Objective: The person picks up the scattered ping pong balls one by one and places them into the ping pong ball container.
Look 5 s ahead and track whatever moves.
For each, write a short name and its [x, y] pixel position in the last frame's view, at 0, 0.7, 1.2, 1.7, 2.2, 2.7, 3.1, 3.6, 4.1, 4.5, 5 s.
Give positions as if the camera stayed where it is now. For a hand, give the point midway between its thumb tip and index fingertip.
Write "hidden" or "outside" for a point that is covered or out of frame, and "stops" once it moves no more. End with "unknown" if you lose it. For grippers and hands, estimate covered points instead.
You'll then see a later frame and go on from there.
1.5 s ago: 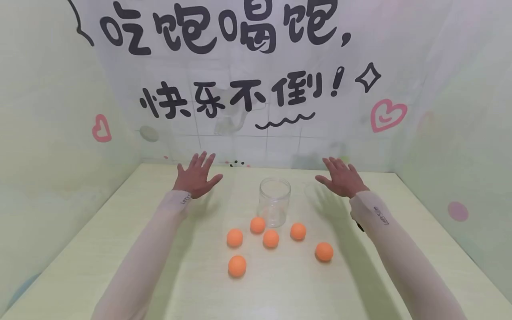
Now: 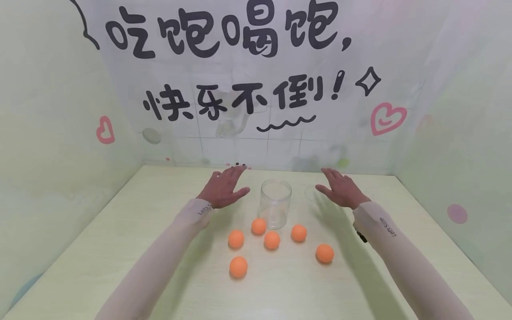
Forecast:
orange ping pong ball: [258, 227] [258, 227] [258, 227] [258, 227] [258, 227] [258, 227] [259, 226] [258, 227] [257, 226] [254, 221] [252, 212]
left hand: [241, 178] [245, 182] [249, 187] [246, 193] [247, 209] [248, 222] [250, 226] [249, 229] [247, 228] [244, 223] [242, 215]
right hand: [313, 178] [302, 183] [292, 189] [281, 191] [275, 194] stops

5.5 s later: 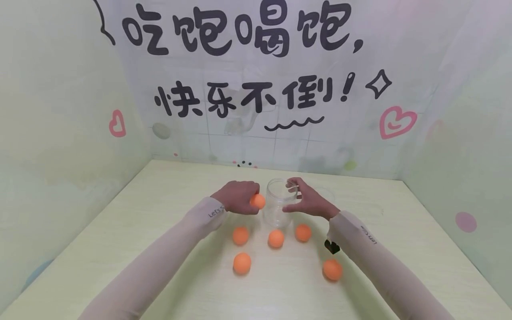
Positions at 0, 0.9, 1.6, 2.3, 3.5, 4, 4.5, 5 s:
orange ping pong ball: [258, 202] [265, 182] [271, 171] [277, 174] [279, 207] stops
left hand: [248, 204] [254, 184] [261, 174] [266, 176] [273, 180] [268, 181] [261, 185] [256, 200]

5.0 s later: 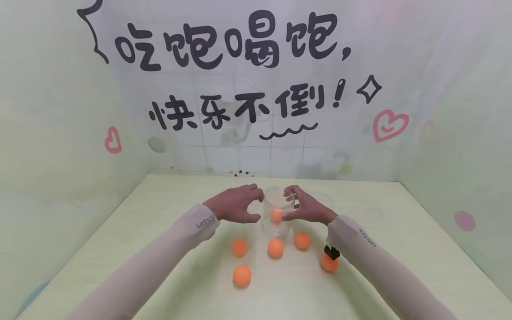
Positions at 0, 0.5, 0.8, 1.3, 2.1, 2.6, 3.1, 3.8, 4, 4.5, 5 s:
orange ping pong ball: [240, 247] [240, 247] [240, 247] [242, 246] [241, 244] [241, 234] [254, 216] [272, 189] [275, 186] [273, 183] [277, 184]
left hand: [252, 210] [242, 228] [243, 240] [240, 248] [235, 246] [237, 235] [250, 219] [268, 193] [272, 190] stops

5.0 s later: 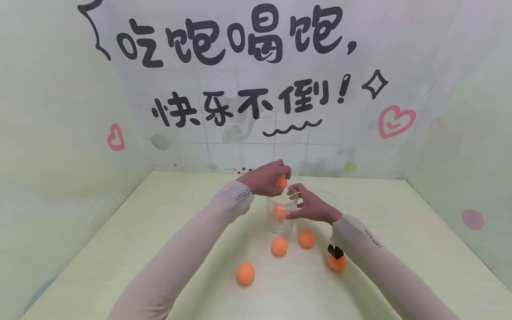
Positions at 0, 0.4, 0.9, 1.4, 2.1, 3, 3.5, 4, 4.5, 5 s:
orange ping pong ball: [282, 182] [278, 184] [275, 226] stops
left hand: [277, 185] [280, 186] [281, 188] [280, 188] [279, 191] [270, 204] [265, 213] [257, 225] [254, 241] [250, 273]

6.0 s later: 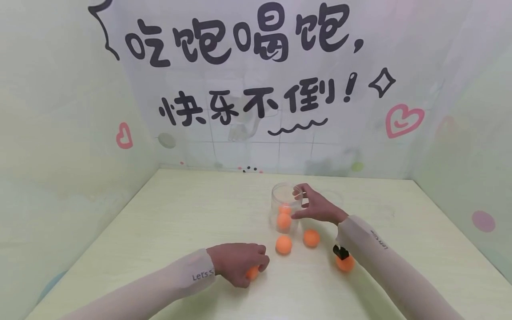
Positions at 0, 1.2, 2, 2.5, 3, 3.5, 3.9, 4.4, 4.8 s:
orange ping pong ball: [252, 272] [261, 246] [276, 199] [284, 180] [287, 179] [277, 207] stops
left hand: [244, 274] [256, 249] [273, 202] [281, 182] [283, 182] [283, 183] [281, 185] [280, 184] [270, 185]

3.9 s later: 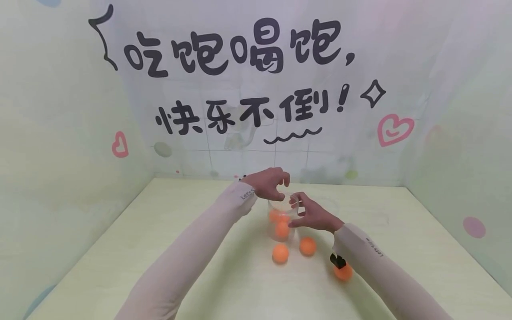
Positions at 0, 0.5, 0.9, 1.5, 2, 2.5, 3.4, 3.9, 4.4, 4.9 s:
left hand: [277, 192] [276, 191] [266, 192] [263, 201] [269, 206] [273, 209] stops
right hand: [282, 211] [282, 211] [282, 210] [282, 211] [282, 211] [282, 211] [297, 209] [313, 224] [311, 247] [314, 263]

